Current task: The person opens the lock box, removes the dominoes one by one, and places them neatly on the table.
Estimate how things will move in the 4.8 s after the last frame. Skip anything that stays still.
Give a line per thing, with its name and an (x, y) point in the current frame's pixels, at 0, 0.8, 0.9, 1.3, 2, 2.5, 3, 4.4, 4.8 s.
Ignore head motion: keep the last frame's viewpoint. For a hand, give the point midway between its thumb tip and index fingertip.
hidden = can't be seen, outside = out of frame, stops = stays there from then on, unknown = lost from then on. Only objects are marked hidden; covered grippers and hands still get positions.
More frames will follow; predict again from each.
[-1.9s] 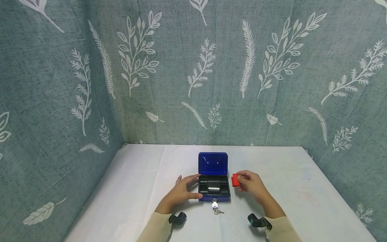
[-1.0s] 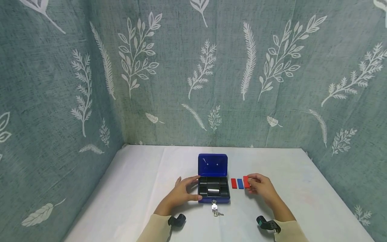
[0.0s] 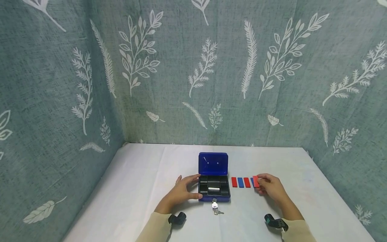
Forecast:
right hand: (252, 178) (257, 177) (257, 178) (257, 177) (258, 178) (256, 178) (244, 175) (217, 178) (212, 179)

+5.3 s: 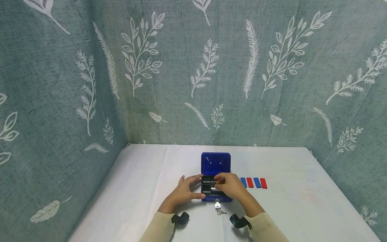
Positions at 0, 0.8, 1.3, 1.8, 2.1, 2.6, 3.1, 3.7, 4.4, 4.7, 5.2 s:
white domino: (215, 190) hidden hidden (214, 189) (214, 189) (215, 188) (216, 187) (218, 183) (222, 182) (223, 182) (226, 180)
right hand: (209, 182) (206, 185) (206, 185) (208, 187) (206, 187) (207, 185) (209, 184) (212, 177) (216, 176) (216, 177) (221, 176)

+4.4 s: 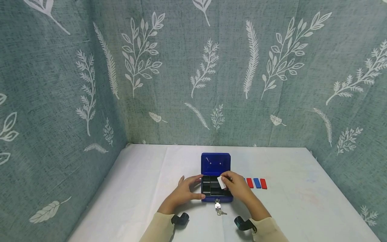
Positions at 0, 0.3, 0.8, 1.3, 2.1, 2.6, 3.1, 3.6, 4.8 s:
white domino: (222, 182) (223, 182) (226, 180) (231, 180) (242, 181) (248, 181) (255, 182) (258, 182) (268, 182)
right hand: (216, 176) (216, 177) (221, 176) (225, 176) (237, 177) (243, 178) (249, 178) (253, 178) (263, 178)

